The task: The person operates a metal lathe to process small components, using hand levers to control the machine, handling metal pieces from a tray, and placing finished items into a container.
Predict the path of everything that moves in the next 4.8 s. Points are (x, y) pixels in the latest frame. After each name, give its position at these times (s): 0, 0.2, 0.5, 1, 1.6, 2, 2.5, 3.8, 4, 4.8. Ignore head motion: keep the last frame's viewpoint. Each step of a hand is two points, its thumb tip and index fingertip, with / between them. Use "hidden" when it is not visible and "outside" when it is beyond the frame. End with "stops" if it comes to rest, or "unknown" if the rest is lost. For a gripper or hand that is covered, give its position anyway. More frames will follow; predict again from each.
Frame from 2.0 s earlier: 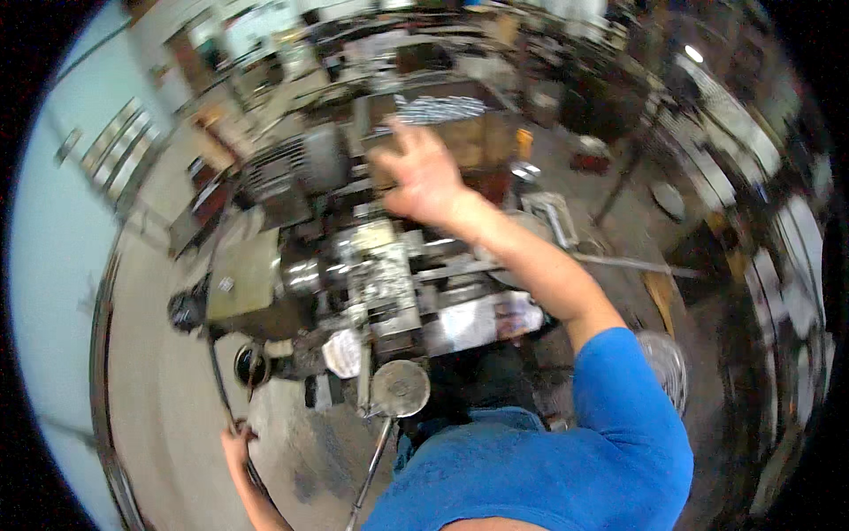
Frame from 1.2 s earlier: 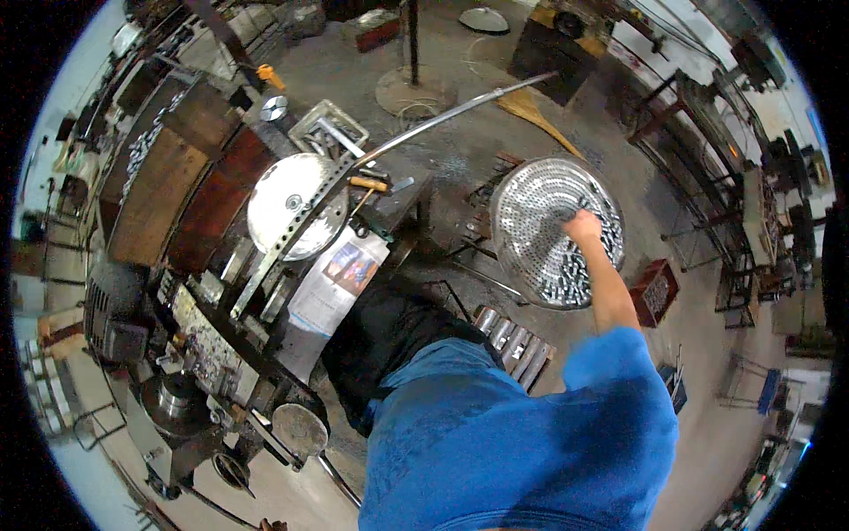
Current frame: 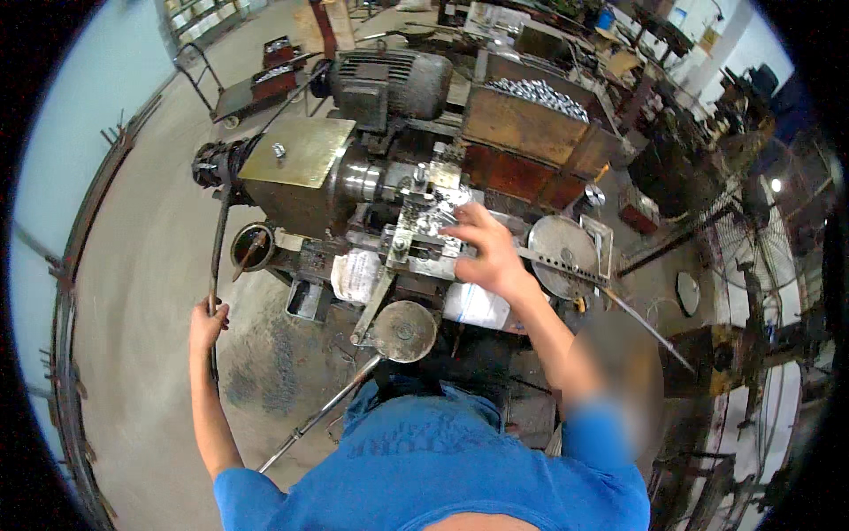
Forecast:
long curved clamping lever: (214, 285) (215, 298) (215, 298) (171, 296) (180, 310) (180, 310) (180, 310) (180, 310) (180, 310) (206, 291)
steel feed lever with disc: (643, 323) (643, 323) (643, 323) (643, 323) (643, 323) (637, 334) (584, 392) (647, 330) stops
small metal workpiece: (447, 230) (390, 187) (392, 188) (399, 181) (387, 191) (387, 191) (387, 191) (387, 191) (387, 191) (464, 136)
left hand: (224, 307)/(219, 306) (227, 327)/(213, 319) (226, 329)/(212, 322) (167, 309)/(165, 303) (285, 307)/(284, 301) (259, 328)/(254, 319) (262, 346)/(258, 339) (300, 306)/(288, 304) (276, 296)/(269, 291) (218, 309)/(215, 311)
right hand: (461, 264)/(448, 236) (401, 212)/(402, 200) (391, 208)/(394, 194) (391, 199)/(395, 193) (577, 282)/(580, 265) (637, 349)/(648, 336) (577, 405)/(589, 402) (586, 286)/(597, 267) (490, 240)/(496, 211) (468, 151)/(476, 143)

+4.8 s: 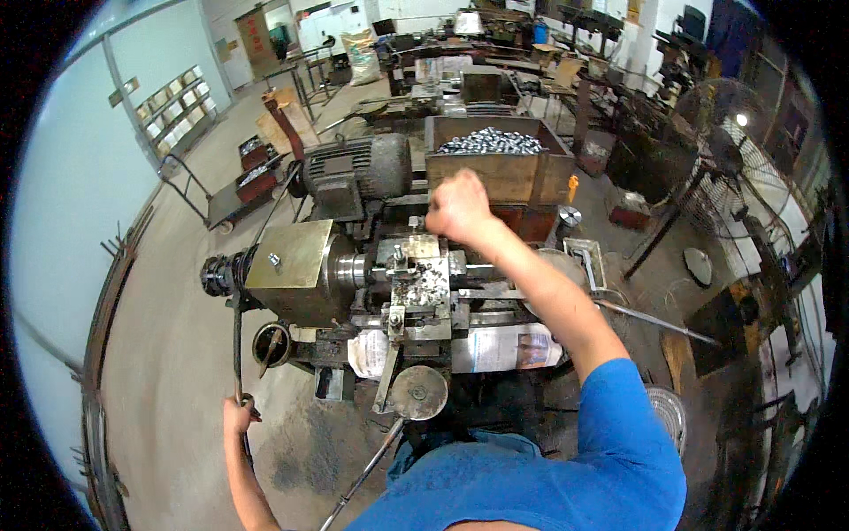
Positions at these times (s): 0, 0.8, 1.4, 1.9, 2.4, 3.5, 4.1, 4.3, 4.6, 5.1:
long curved clamping lever: (239, 385) (268, 341) (234, 382) (251, 366) (251, 366) (248, 406) (216, 404) stops
steel feed lever with disc: (657, 320) (657, 320) (657, 320) (657, 320) (657, 320) (657, 320) (657, 320) (657, 320) (660, 323) (620, 389)
small metal workpiece: hidden (660, 459) (639, 425) (612, 384) (428, 357) (374, 258) (382, 267) stops
left hand: (253, 399)/(251, 402) (276, 394)/(276, 402) (238, 393)/(235, 397) (304, 367)/(302, 361) (427, 355)/(429, 367) (251, 427)/(245, 429) (271, 392)/(261, 386) (324, 392)/(319, 385) (310, 388)/(306, 381) (302, 448)/(299, 445)
right hand: (437, 220)/(442, 211) (660, 457)/(664, 458) (657, 437)/(660, 440) (612, 393)/(609, 385) (448, 390)/(431, 366) (376, 274)/(384, 265) (426, 280)/(419, 264) (542, 298)/(538, 283) (647, 323)/(652, 304) (621, 410)/(634, 400)

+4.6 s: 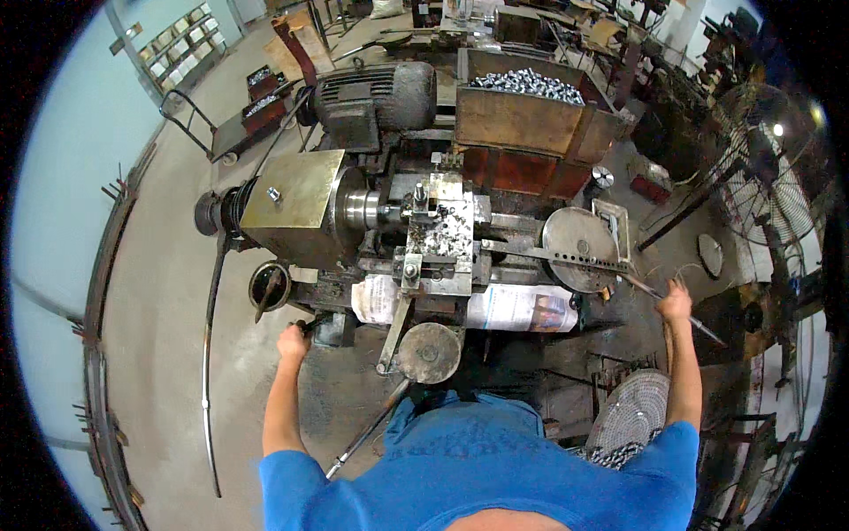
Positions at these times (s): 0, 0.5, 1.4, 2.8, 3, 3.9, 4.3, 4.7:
long curved clamping lever: (208, 361) (208, 361) (208, 361) (233, 354) (230, 342) (226, 351) (224, 356) (236, 395)
steel feed lever with disc: (674, 307) (625, 366) (668, 292) (675, 296) stops
small metal workpiece: (390, 210) (390, 210) (390, 210) (385, 210) (454, 109) hidden hidden hidden
small metal workpiece: hidden hidden hidden hidden hidden (640, 418) (603, 388) (516, 318)
left hand: (304, 337)/(299, 329) (295, 401)/(291, 397) (311, 330)/(300, 319) (244, 355)/(234, 359) (244, 352)/(243, 354) (232, 334)/(230, 337) (238, 349)/(233, 353) (408, 291)/(414, 289)
right hand: (660, 302)/(668, 284) (622, 388)/(636, 380) (664, 300)/(679, 281) (398, 228)/(401, 218) (454, 141)/(461, 128) (643, 416)/(647, 422) (654, 417)/(657, 421) (525, 356)/(515, 331)

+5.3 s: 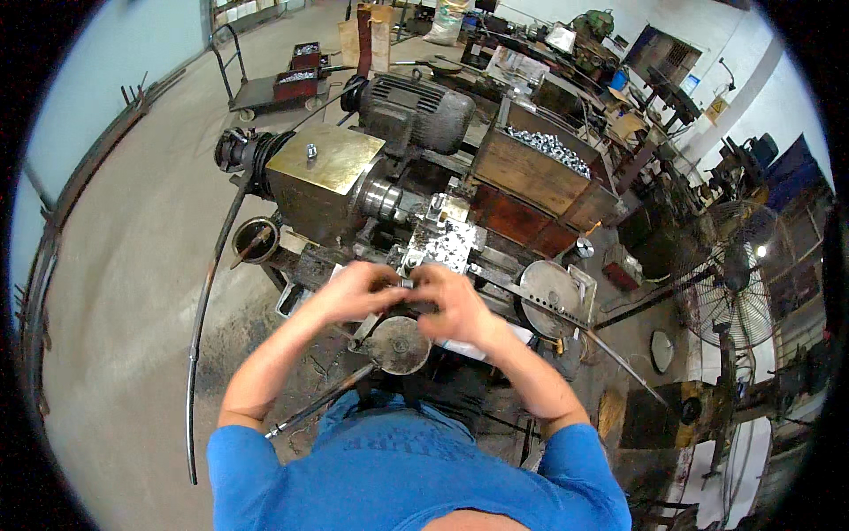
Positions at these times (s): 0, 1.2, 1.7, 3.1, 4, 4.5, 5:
long curved clamping lever: (198, 325) (160, 268) (173, 281) (173, 281) (173, 281) (173, 281) (204, 288)
steel feed lever with disc: (629, 369) (629, 369) (629, 369) (573, 411) (624, 370) stops
short black switch handle: hidden hidden (278, 282) (282, 299) (287, 297) hidden hidden
small metal workpiece: (406, 284) (404, 200) (404, 210) (404, 210) (404, 210) (396, 203) (432, 193)
left hand: (395, 288)/(387, 288) (153, 280)/(151, 272) (275, 307)/(275, 299) (249, 329)/(248, 323) (286, 308)/(277, 303) (169, 269)/(165, 275) (211, 306)/(204, 304)
right hand: (424, 317)/(417, 292) (403, 209)/(408, 204) (555, 312)/(559, 300) (567, 427)/(582, 423) (574, 323)/(583, 307) (399, 229)/(401, 215) (437, 209)/(442, 201)

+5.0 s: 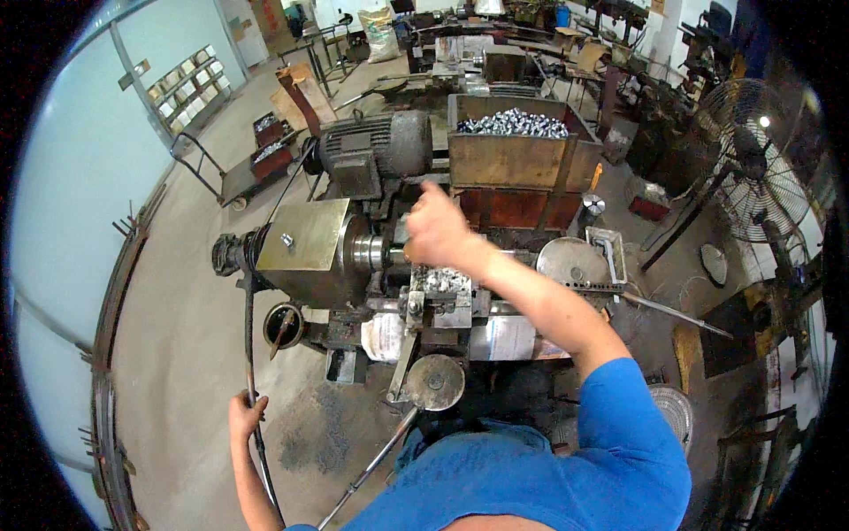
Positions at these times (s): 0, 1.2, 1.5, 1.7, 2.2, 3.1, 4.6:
long curved clamping lever: (251, 388) (245, 380) (251, 380) (251, 377) (254, 379) (208, 386) (228, 395)
steel feed lever with disc: (677, 315) (677, 315) (677, 315) (677, 315) (677, 315) (677, 315) (624, 396)
small metal workpiece: hidden hidden hidden (656, 400) (407, 246) (396, 242) (391, 255)
left hand: (264, 399)/(258, 400) (258, 385)/(257, 389) (261, 385)/(260, 389) (265, 385)/(265, 389) (271, 403)/(256, 397) (208, 400)/(206, 397) (313, 417)/(317, 412)
right hand: (419, 243)/(422, 232) (656, 447)/(663, 450) (653, 438)/(658, 440) (661, 401)/(661, 396) (428, 284)/(419, 266) (390, 265)/(390, 256) (616, 412)/(630, 402)

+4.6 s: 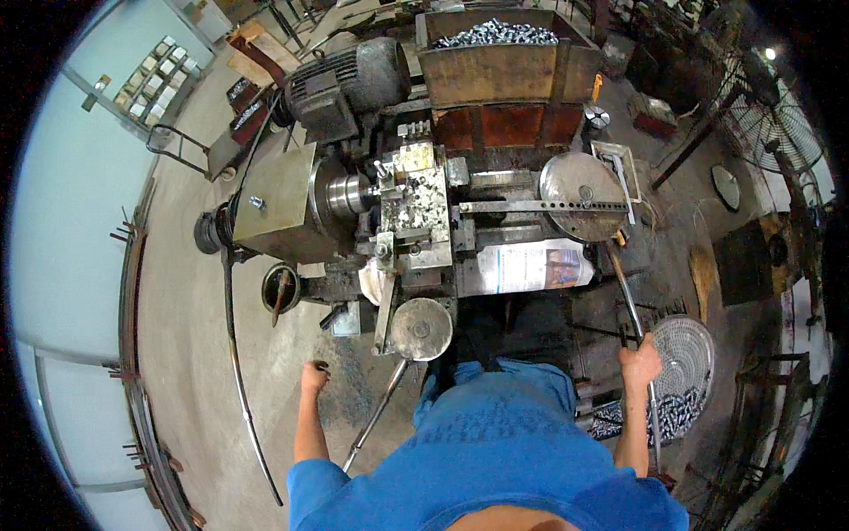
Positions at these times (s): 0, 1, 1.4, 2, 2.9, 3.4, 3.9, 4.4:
long curved clamping lever: (236, 374) (236, 374) (236, 374) (246, 351) (242, 348) (240, 346) (216, 430) (216, 430)
steel feed lever with disc: (638, 335) (692, 242) stops
small metal workpiece: (370, 194) (370, 194) (370, 194) (352, 195) hidden hidden hidden hidden
small metal workpiece: hidden hidden hidden hidden hidden hidden (525, 281) (424, 290)
left hand: (323, 374)/(326, 368) (343, 321)/(334, 326) (305, 320)/(297, 319) (267, 362)/(260, 370) (254, 348)/(253, 352) (252, 348)/(250, 351) (339, 282)/(348, 274) (420, 291)/(421, 298)
right hand: (630, 351)/(645, 341) (659, 257)/(673, 233) (473, 210)/(466, 180) (366, 219)/(366, 209) (613, 336)/(622, 329) (672, 382)/(676, 387) (532, 319)/(523, 298) (448, 333)/(426, 307)

